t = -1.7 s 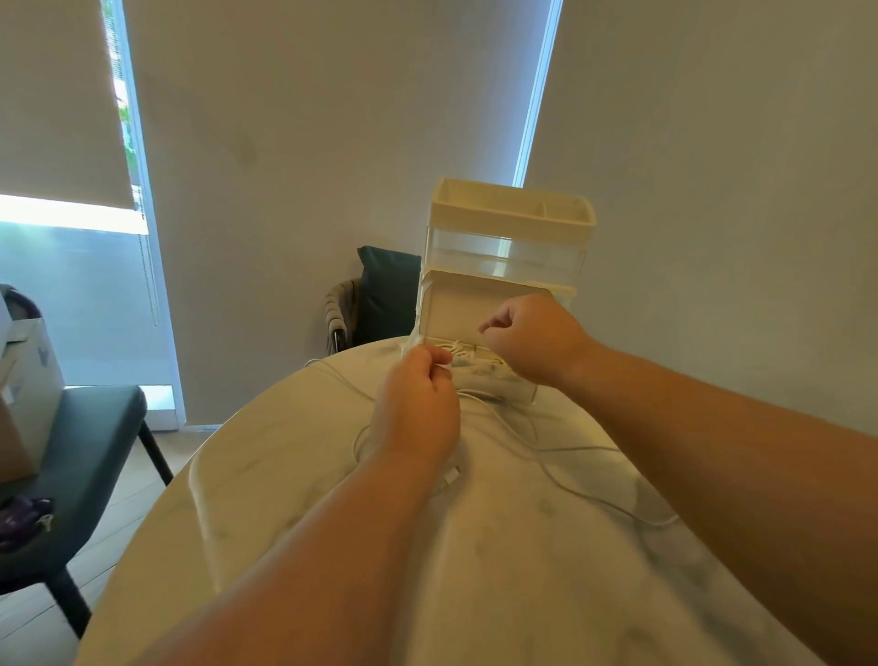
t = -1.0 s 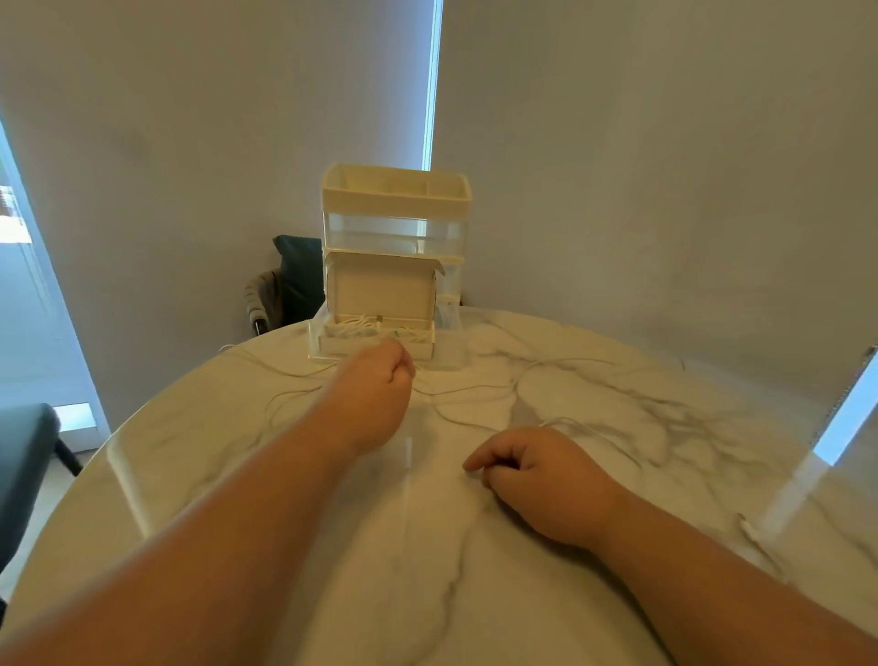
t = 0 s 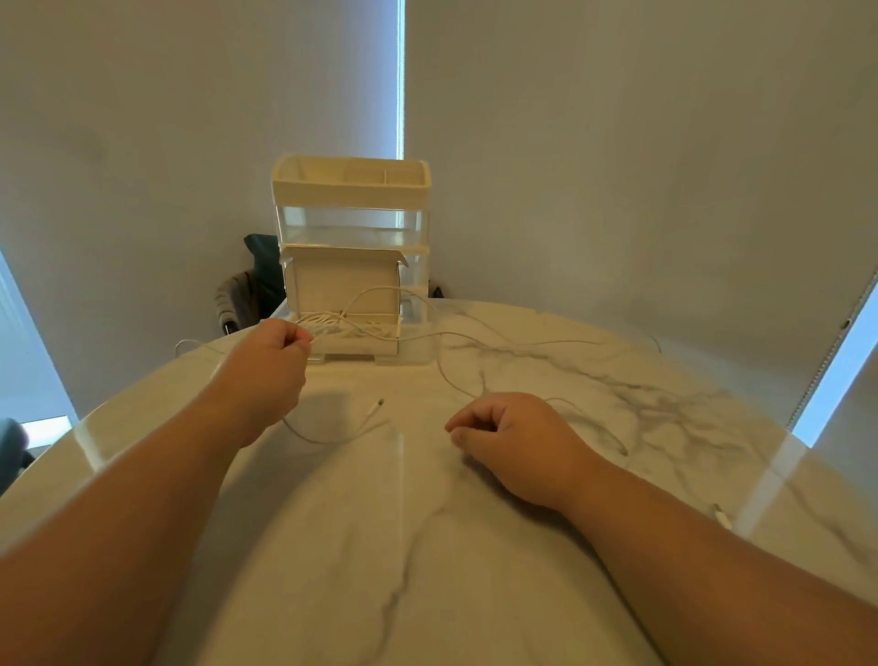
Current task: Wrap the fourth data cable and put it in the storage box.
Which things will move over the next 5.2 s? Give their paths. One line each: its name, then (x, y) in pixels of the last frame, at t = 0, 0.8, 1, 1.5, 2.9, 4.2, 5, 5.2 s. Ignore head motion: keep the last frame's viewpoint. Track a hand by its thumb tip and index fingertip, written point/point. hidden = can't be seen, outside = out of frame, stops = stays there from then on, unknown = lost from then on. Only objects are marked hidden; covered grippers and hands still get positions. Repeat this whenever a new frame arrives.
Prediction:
white USB data cable: (436, 343) (466, 397) (471, 404) (461, 363) (480, 297) (513, 353) (486, 451) (468, 370)
left hand: (304, 338)/(315, 344) (366, 400)/(368, 368) (364, 411)/(351, 361) (324, 390)/(332, 367) (333, 303)/(355, 303) (346, 327)/(367, 340) (401, 371)/(416, 350) (388, 365)/(431, 348)
right hand: (456, 428)/(446, 430) (487, 426)/(508, 403) (520, 414)/(510, 417) (537, 366)/(531, 385) (569, 326)/(560, 322) (556, 390)/(542, 390) (518, 358)/(492, 348) (514, 369)/(488, 365)

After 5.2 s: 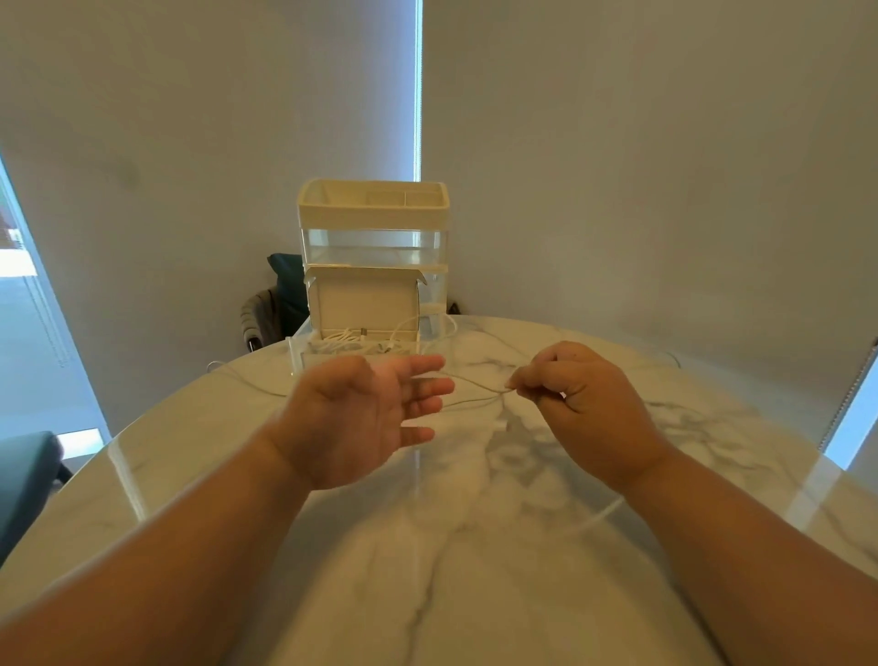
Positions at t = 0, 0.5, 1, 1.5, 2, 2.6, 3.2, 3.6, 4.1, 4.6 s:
white USB data cable: (487, 387) (528, 402) (540, 382) (543, 338) (441, 365) (485, 382) (502, 370) (512, 329) (471, 333) (474, 346)
left hand: (411, 384)/(451, 366) (360, 310)/(379, 303) (375, 378)/(398, 361) (413, 436)/(386, 462) (388, 300)/(392, 377) (464, 378)/(459, 417) (441, 369)/(443, 406) (442, 391)/(476, 424) (452, 370)/(477, 368) (446, 376)/(473, 370)
right hand: (533, 387)/(507, 383) (556, 401)/(547, 401) (640, 346)/(634, 338) (619, 329)/(626, 285) (478, 435)/(473, 382) (497, 381)/(513, 325) (521, 378)/(539, 401) (572, 339)/(552, 340) (485, 406)/(496, 376) (459, 454)/(486, 432)

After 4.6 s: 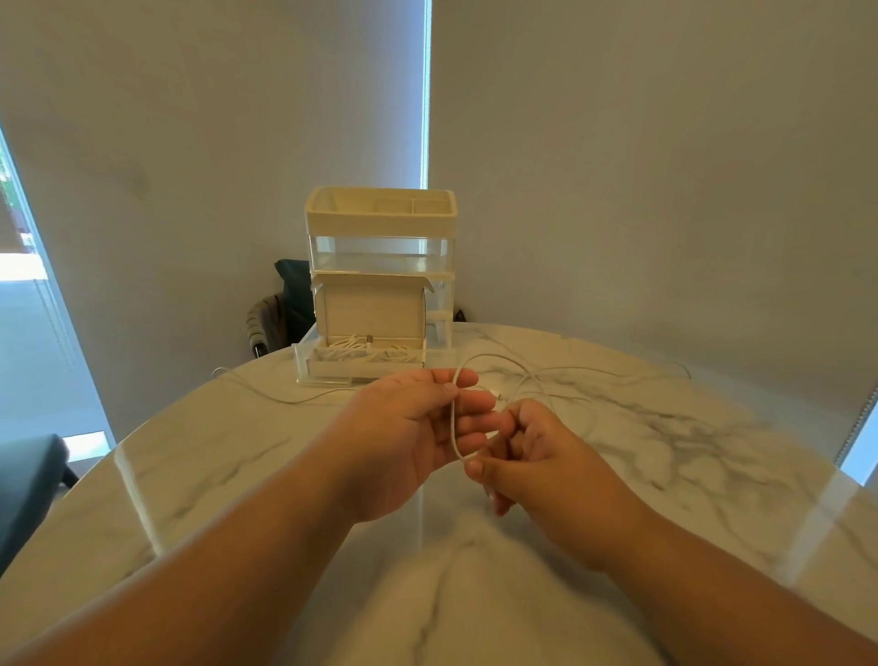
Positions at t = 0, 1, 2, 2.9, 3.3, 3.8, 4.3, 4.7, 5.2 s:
white USB data cable: (483, 356) (477, 401) (452, 408) (455, 415) (452, 413) (453, 412) (453, 369) (444, 412) (452, 417)
left hand: (454, 386)/(481, 380) (438, 355)/(467, 351) (446, 353)/(480, 350) (442, 363)/(477, 358) (442, 359)/(480, 360) (447, 354)/(477, 358) (438, 366)/(456, 373) (431, 355)/(460, 357) (431, 364)/(466, 367)
right hand: (467, 467)/(494, 444) (480, 455)/(497, 442) (484, 438)/(482, 431) (486, 443)/(468, 426) (472, 439)/(469, 418) (475, 438)/(469, 439) (481, 460)/(472, 451) (482, 462)/(482, 445) (485, 463)/(483, 458)

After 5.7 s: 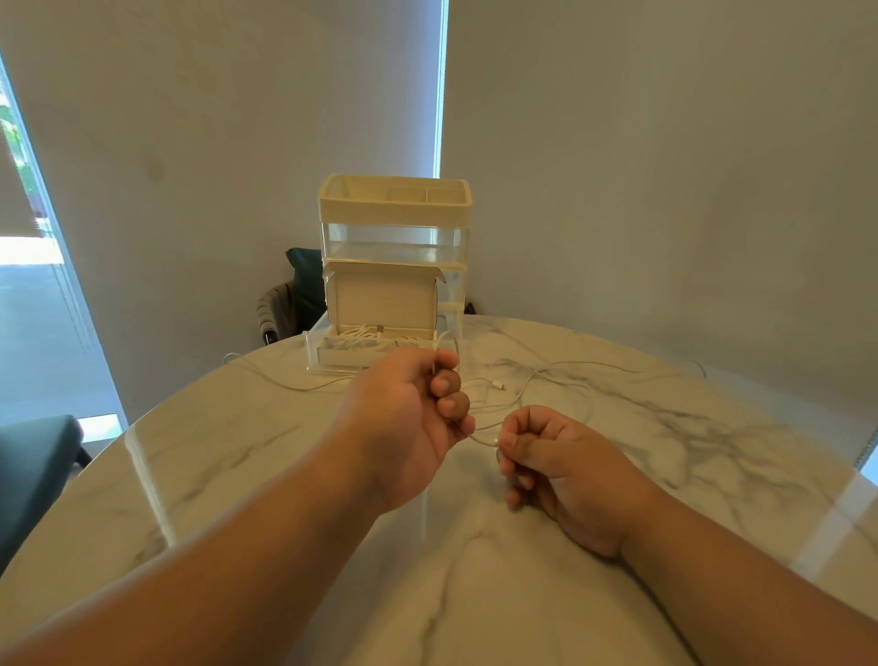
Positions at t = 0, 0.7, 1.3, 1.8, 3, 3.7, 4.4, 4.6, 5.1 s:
white USB data cable: (469, 419) (510, 352) (474, 358) (450, 424) (439, 407) (481, 406) (486, 420) (489, 431) (542, 439)
left hand: (443, 359)/(455, 361) (459, 372)/(439, 397) (415, 324)/(399, 356) (404, 338)/(409, 338) (422, 343)/(441, 332) (486, 413)/(512, 420) (496, 470)/(509, 455) (506, 474)/(522, 465) (493, 466)/(521, 468)
right hand: (495, 440)/(499, 443) (522, 398)/(503, 412) (517, 402)/(497, 397) (461, 463)/(438, 424) (472, 445)/(468, 445) (480, 444)/(455, 448) (492, 436)/(479, 451) (490, 436)/(485, 454) (500, 437)/(492, 444)

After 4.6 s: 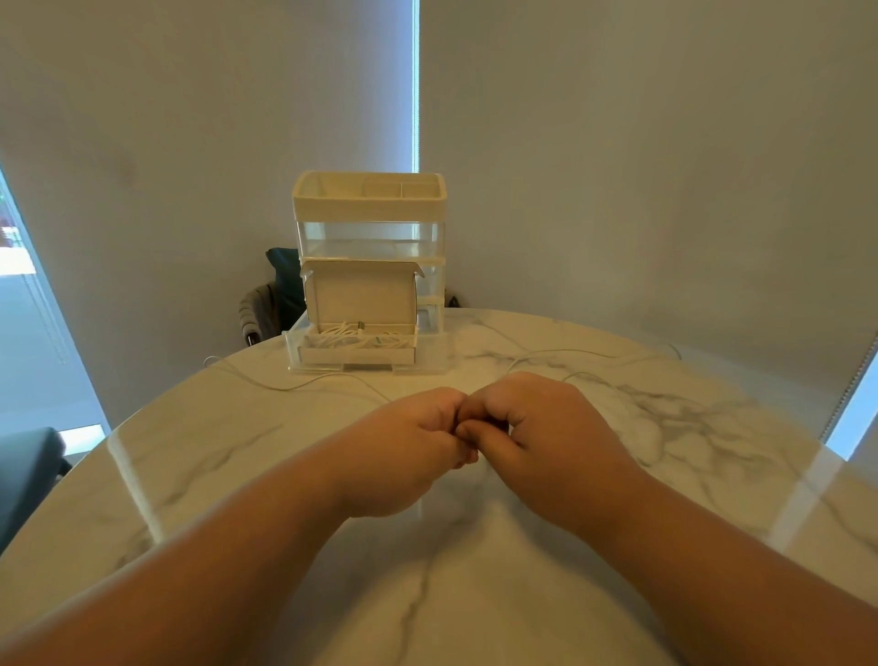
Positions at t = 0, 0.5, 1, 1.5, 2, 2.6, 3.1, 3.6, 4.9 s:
white USB data cable: (462, 419) (514, 424) (481, 402) (459, 390) (430, 382) (422, 387) (410, 406) (409, 391) (448, 451)
left hand: (479, 459)/(495, 449) (468, 453)/(495, 453) (466, 407)/(485, 447) (437, 371)/(444, 400) (389, 334)/(379, 363) (381, 341)/(377, 350) (365, 333)/(375, 327) (391, 333)/(409, 324) (469, 404)/(483, 423)
right hand: (464, 424)/(460, 441) (475, 424)/(466, 431) (493, 395)/(489, 399) (491, 393)/(474, 399) (459, 415)/(431, 398) (455, 442)/(434, 429) (432, 451)/(414, 435) (438, 442)/(421, 431) (467, 437)/(460, 451)

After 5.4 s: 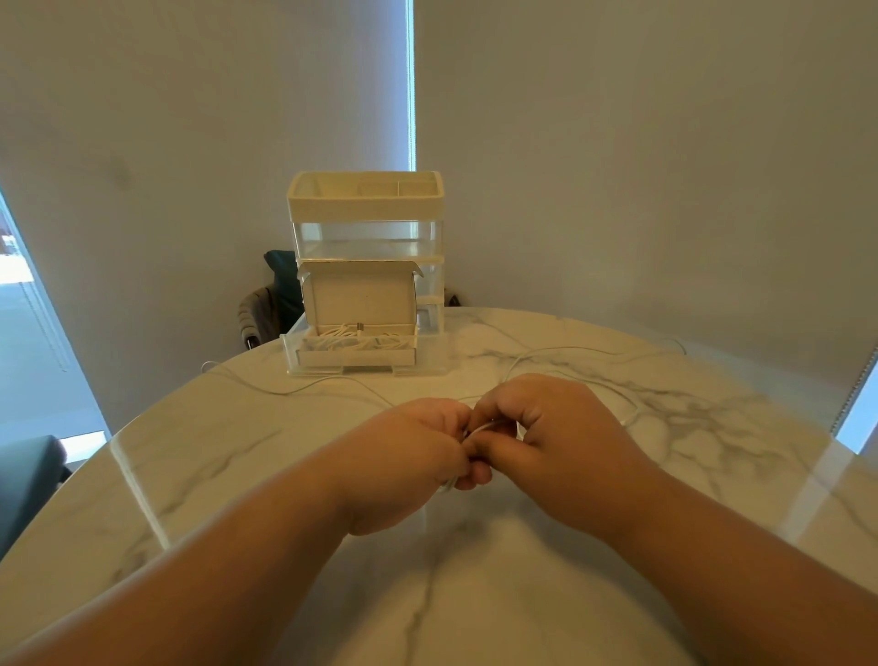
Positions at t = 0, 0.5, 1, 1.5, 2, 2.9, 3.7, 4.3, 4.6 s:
white USB data cable: (468, 439) (458, 485) (472, 448) (473, 402) (458, 420) (456, 404) (459, 414) (451, 405) (431, 393)
left hand: (476, 483)/(497, 468) (468, 487)/(505, 481) (482, 463)/(508, 465) (457, 404)/(473, 439) (434, 379)/(418, 407) (438, 365)/(421, 405) (425, 357)/(401, 395) (421, 360)/(419, 392) (389, 344)/(393, 355)
right hand: (474, 440)/(466, 442) (473, 441)/(463, 451) (490, 419)/(478, 421) (492, 398)/(483, 406) (467, 419)/(464, 415) (461, 415)/(465, 430) (466, 399)/(451, 425) (459, 417)/(451, 447) (451, 404)/(432, 448)

